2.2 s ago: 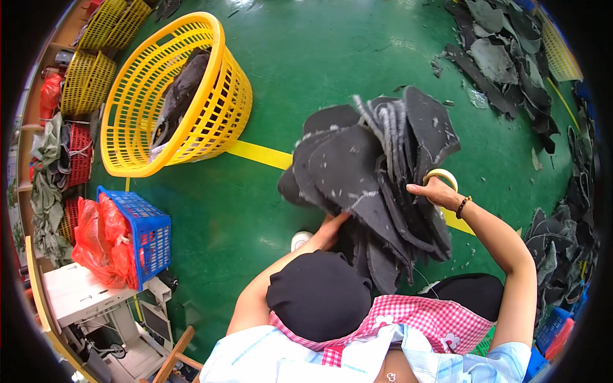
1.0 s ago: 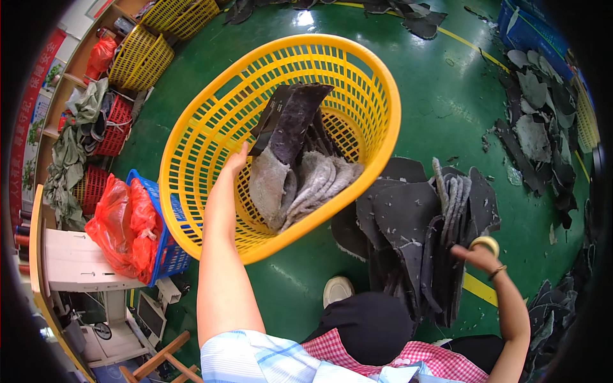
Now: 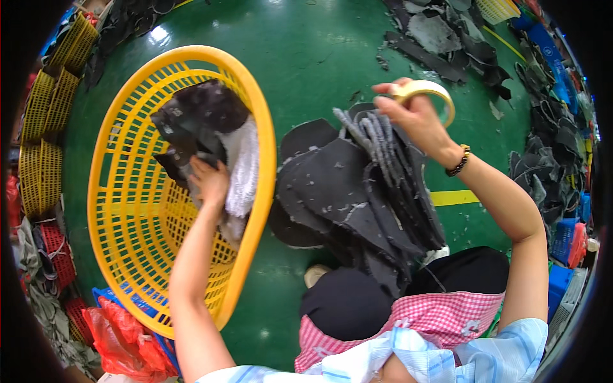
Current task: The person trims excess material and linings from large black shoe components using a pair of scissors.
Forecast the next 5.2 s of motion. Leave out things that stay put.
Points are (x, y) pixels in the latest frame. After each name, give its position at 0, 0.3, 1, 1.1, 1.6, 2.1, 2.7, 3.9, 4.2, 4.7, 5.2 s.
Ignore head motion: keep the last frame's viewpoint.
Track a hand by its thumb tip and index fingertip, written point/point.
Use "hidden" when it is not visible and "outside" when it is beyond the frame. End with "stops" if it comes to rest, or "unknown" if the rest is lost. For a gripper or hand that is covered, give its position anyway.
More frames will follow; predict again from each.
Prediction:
roll of masking tape: (424, 101) (460, 167) (433, 181) (434, 185) (350, 201) (150, 230) (504, 195) (504, 190) (479, 191) (508, 185) (488, 186)
yellow plastic basket: (180, 187) (423, 111) stops
thick bundle of black fur-lined shoe pieces: (354, 191) (354, 191) (376, 177) (385, 168) (432, 130) (78, 262) hidden hidden hidden hidden hidden
black boot-shaped shoe piece: hidden hidden hidden hidden hidden hidden hidden (498, 171) (478, 166) (496, 162) (496, 162)
left hand: (216, 157)/(191, 148) (267, 248)/(263, 244) (367, 194)/(361, 191) (392, 188)/(382, 180) (452, 3)/(425, 1) (72, 307)/(58, 288) (156, 192)/(142, 184) (481, 177)/(496, 162) (460, 166)/(463, 152) (487, 176)/(474, 177) (458, 148)/(450, 150)
right hand: (382, 104)/(383, 102) (432, 159)/(439, 168) (408, 191)/(410, 185) (412, 190)/(416, 193) (456, 30)/(425, 37) (111, 261)/(123, 249) (497, 174)/(499, 178) (492, 182)/(498, 178) (469, 184)/(475, 177) (516, 176)/(498, 160) (478, 174)/(476, 179)

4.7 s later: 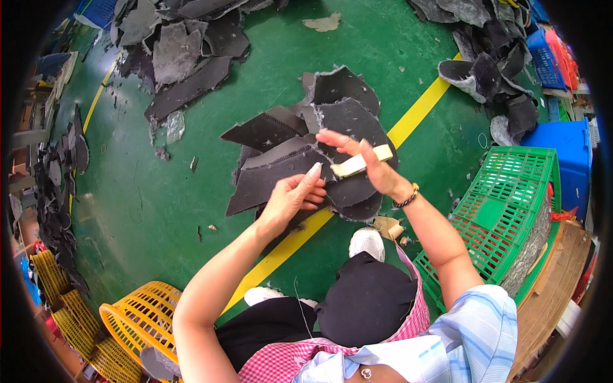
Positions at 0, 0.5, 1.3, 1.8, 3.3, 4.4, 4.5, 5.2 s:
roll of masking tape: (363, 161) (358, 154) (339, 130) (336, 204) (322, 171) (320, 186) (327, 181) (315, 178)
black boot-shaped shoe piece: (306, 168) (306, 168) (300, 154) (190, 201) (186, 221) hidden hidden hidden
black boot-shaped shoe piece: hidden hidden hidden (312, 183) (311, 193) (174, 224) stops
left hand: (322, 177)/(316, 181) (268, 171)/(264, 181) (294, 192)/(286, 162) (188, 253)/(189, 227) (283, 222)/(282, 199) (280, 214)/(280, 218) (278, 212)/(276, 214) (254, 198)/(257, 206)
right hand: (364, 139)/(324, 134) (327, 162)/(335, 160) (317, 125)/(321, 130) (314, 203)/(321, 190) (301, 169)/(307, 171) (302, 184)/(291, 167) (309, 175)/(300, 156) (288, 186)/(300, 180)

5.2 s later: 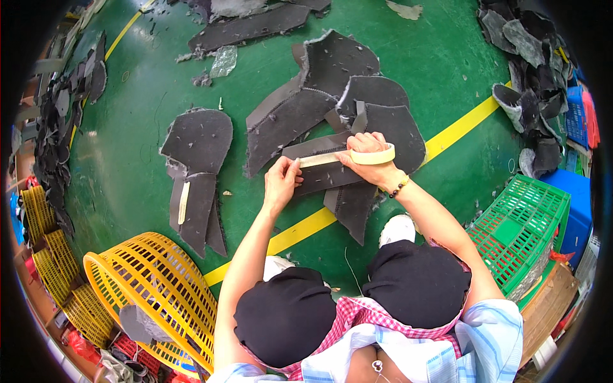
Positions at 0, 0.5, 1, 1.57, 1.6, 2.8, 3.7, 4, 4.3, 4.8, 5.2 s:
roll of masking tape: (372, 154) (364, 148) (357, 146) (416, 115) (405, 116) (350, 187) (342, 134) (349, 156) (382, 121) (392, 179) (337, 162)
black boot-shaped shoe piece: (354, 153) (354, 153) (354, 153) (339, 147) (337, 146) (194, 163) stops
black boot-shaped shoe piece: (306, 89) (306, 89) (306, 89) (306, 89) (306, 89) (306, 89) (306, 89) (306, 89) (319, 72) (333, 143) (298, 149)
left hand: (298, 160)/(298, 169) (302, 158)/(298, 167) (327, 190)/(316, 159) (299, 175)/(297, 155) (298, 175)/(295, 155) (322, 191)/(329, 199) (313, 194)/(300, 165) (273, 152)/(270, 126) (239, 153)/(251, 113) (306, 199)/(303, 179) (283, 180)/(289, 191)
right hand: (342, 156)/(355, 153) (338, 147)/(349, 143) (341, 148)/(346, 144) (380, 109)/(383, 117) (375, 113)/(381, 118) (324, 192)/(307, 171) (318, 134)/(324, 134) (326, 156)/(332, 151) (348, 110)/(359, 106) (359, 179)/(358, 175) (348, 135)/(327, 118)

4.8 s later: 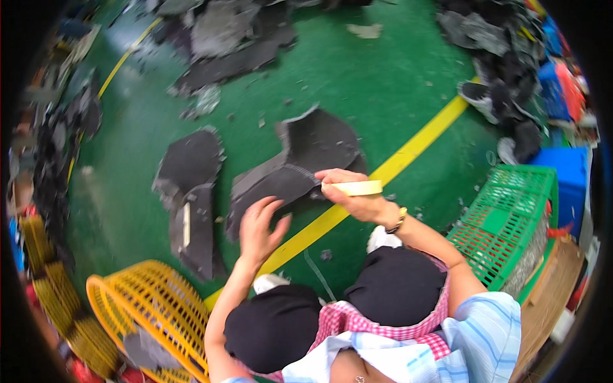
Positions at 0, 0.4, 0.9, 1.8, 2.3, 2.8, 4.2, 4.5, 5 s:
roll of masking tape: (356, 189) (305, 181) (304, 160) (366, 111) (338, 163) (330, 152) (290, 143) (300, 148) (289, 151)
black boot-shaped shoe piece: (192, 191) (192, 191) (192, 191) (192, 191) (183, 178) hidden hidden hidden hidden
black boot-shaped shoe piece: (297, 165) (267, 173) (267, 173) (182, 208) (154, 217) (73, 321) (131, 335) (153, 328) (145, 306)
left hand: (285, 220)/(281, 202) (261, 204)/(268, 213) (251, 191)/(248, 201) (202, 206)/(197, 176) (198, 240)/(173, 225) (77, 341)/(75, 332) (114, 338)/(105, 326) (117, 295)/(122, 277) (173, 264)/(159, 266)
right hand: (325, 192)/(326, 190) (309, 156)/(291, 144) (282, 168)/(289, 163) (332, 101)/(334, 108) (311, 171)/(314, 173) (302, 161)/(310, 164) (279, 167)/(286, 162) (287, 171)/(295, 168) (291, 176)/(292, 173)

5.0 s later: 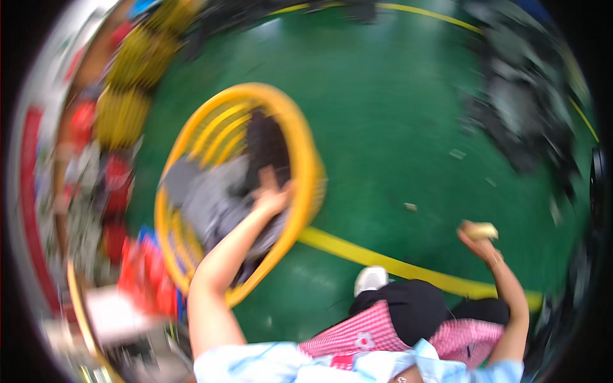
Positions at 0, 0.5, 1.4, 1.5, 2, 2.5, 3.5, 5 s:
roll of masking tape: (481, 231) (533, 289) hidden hidden hidden hidden hidden hidden
black-handled scissors: hidden hidden outside outside outside outside (524, 351) hidden
chain of linked black shoe pieces: hidden (553, 329) (553, 329) (553, 329) (553, 329) (553, 329) (574, 256) hidden
left hand: (327, 181)/(304, 163) (375, 115)/(370, 91) (412, 274)/(414, 273) (464, 342)/(467, 336) (521, 368)/(522, 355) (535, 307)/(546, 285) (523, 202)/(529, 228) (561, 306)/(547, 300)
right hand: (466, 243)/(466, 241) (533, 274)/(534, 271) unknown

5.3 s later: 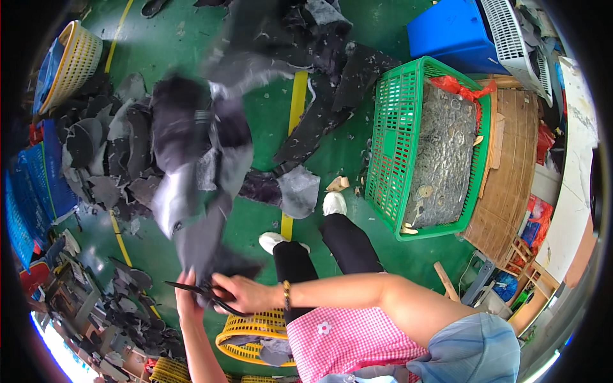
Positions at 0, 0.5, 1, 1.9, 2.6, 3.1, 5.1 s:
black-handled scissors: (206, 293) (334, 186) (348, 116) (227, 311) outside outside hidden
chain of linked black shoe pieces: (201, 172) (129, 292) (181, 62) (205, 237) (210, 169) outside (253, 9)
left hand: (193, 273)/(197, 265) (76, 325)/(77, 316) (174, 9)/(165, 8) (245, 326)/(258, 312) (246, 279)/(235, 271) (207, 21)/(224, 49) outside
right hand: (223, 304)/(220, 287) (332, 188)/(345, 182) (344, 117)/(362, 122) (233, 330)/(241, 312) outside outside unknown

